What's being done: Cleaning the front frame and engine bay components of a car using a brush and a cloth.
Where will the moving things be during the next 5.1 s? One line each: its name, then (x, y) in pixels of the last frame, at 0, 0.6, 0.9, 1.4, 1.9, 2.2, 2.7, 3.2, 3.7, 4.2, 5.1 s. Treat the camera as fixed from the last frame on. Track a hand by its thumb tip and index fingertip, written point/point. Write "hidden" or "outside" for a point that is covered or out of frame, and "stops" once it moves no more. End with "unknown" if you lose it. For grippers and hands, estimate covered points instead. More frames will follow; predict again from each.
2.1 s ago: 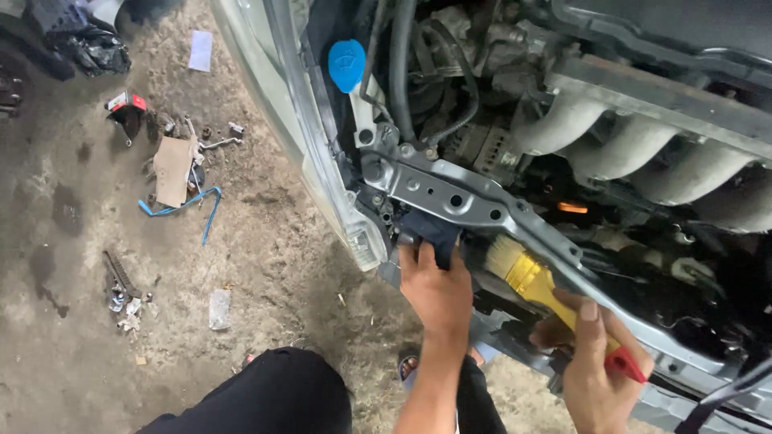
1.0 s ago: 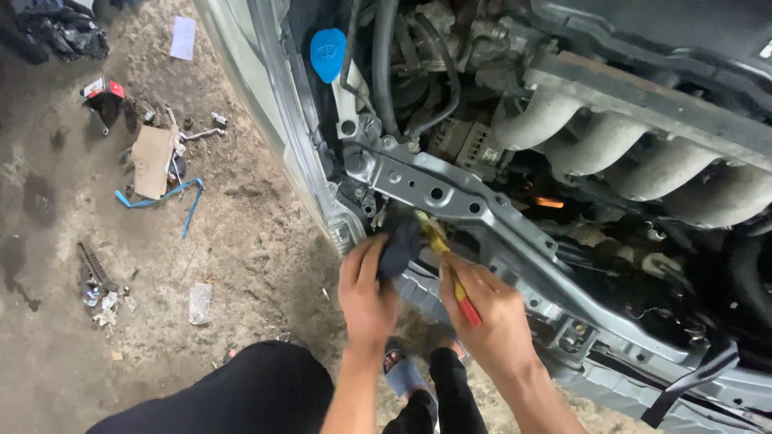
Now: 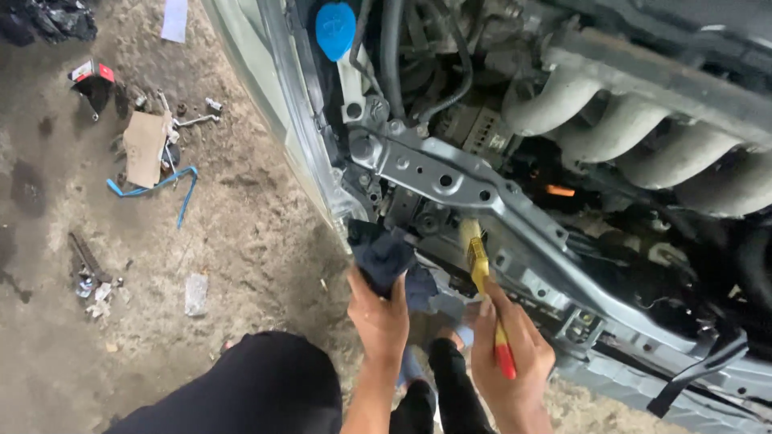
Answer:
yellow paintbrush with red tip: (486, 293) (545, 328) (562, 331) (570, 348) (554, 337) (567, 342) (547, 328) (546, 325) (546, 341) (477, 297) (466, 280)
dark blue cloth: (384, 256) (460, 243) (454, 249) (464, 260) (469, 250) (416, 295) (467, 281) (457, 248) (466, 258) (441, 246) (416, 269)
left hand: (399, 275)/(366, 261) (463, 271)/(466, 257) (458, 285)/(470, 250) (475, 300)/(483, 275) (464, 280)/(467, 249) (419, 304)/(412, 278) (470, 308)/(467, 273) (457, 277)/(442, 243) (466, 275)/(466, 257) (451, 269)/(450, 263) (416, 284)/(411, 276)
right hand: (483, 305)/(481, 291) (573, 333)/(547, 314) (592, 332)/(566, 314) (603, 355)/(572, 331) (586, 344)/(554, 317) (604, 341)/(567, 325) (575, 330)/(549, 313) (561, 336)/(550, 333) (519, 347)/(527, 320) (473, 315)/(470, 280) (456, 280)/(453, 265)

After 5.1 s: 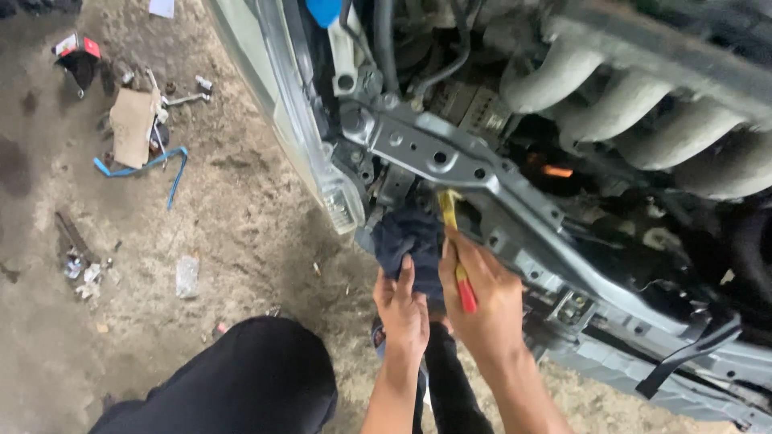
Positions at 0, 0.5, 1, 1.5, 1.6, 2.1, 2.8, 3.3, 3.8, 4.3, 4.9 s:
yellow paintbrush with red tip: (457, 251) (427, 219) (448, 225) (480, 286) (482, 285) (469, 265) (400, 233) (412, 218) (397, 229) (419, 249) (442, 265)
dark blue cloth: (408, 244) (400, 238) (376, 186) (398, 189) (400, 190) (392, 204) (367, 244) (354, 252) (352, 238) (395, 189) (405, 189)
left hand: (408, 259)/(402, 251) (413, 251)/(405, 243) (376, 223)/(371, 194) (400, 223)/(388, 184) (400, 219)/(389, 183) (385, 223)/(383, 185) (367, 263)/(355, 242) (353, 271)/(348, 254) (347, 260)/(343, 243) (379, 212)/(385, 181) (384, 224)/(394, 185)
right hand: (447, 251)/(444, 236) (416, 244)/(413, 229) (445, 238)/(436, 223) (487, 296)/(478, 269) (484, 296)/(477, 273) (469, 274)/(466, 248) (397, 229)/(404, 252) (412, 222)/(405, 220) (393, 229)/(392, 237) (419, 250)/(414, 248) (455, 260)/(441, 250)

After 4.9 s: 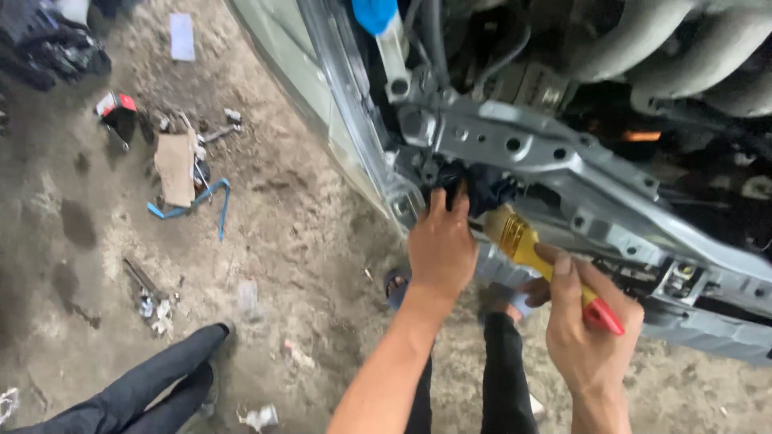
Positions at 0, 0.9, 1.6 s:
yellow paintbrush with red tip: (548, 265) (481, 229) (491, 240)
dark blue cloth: (475, 189) (426, 242) (430, 246)
left hand: (459, 228)/(463, 187) (423, 276)/(418, 228) (424, 279)/(421, 234)
right hand: (565, 259)/(541, 249) (482, 230)/(475, 240) (487, 243)/(481, 231)

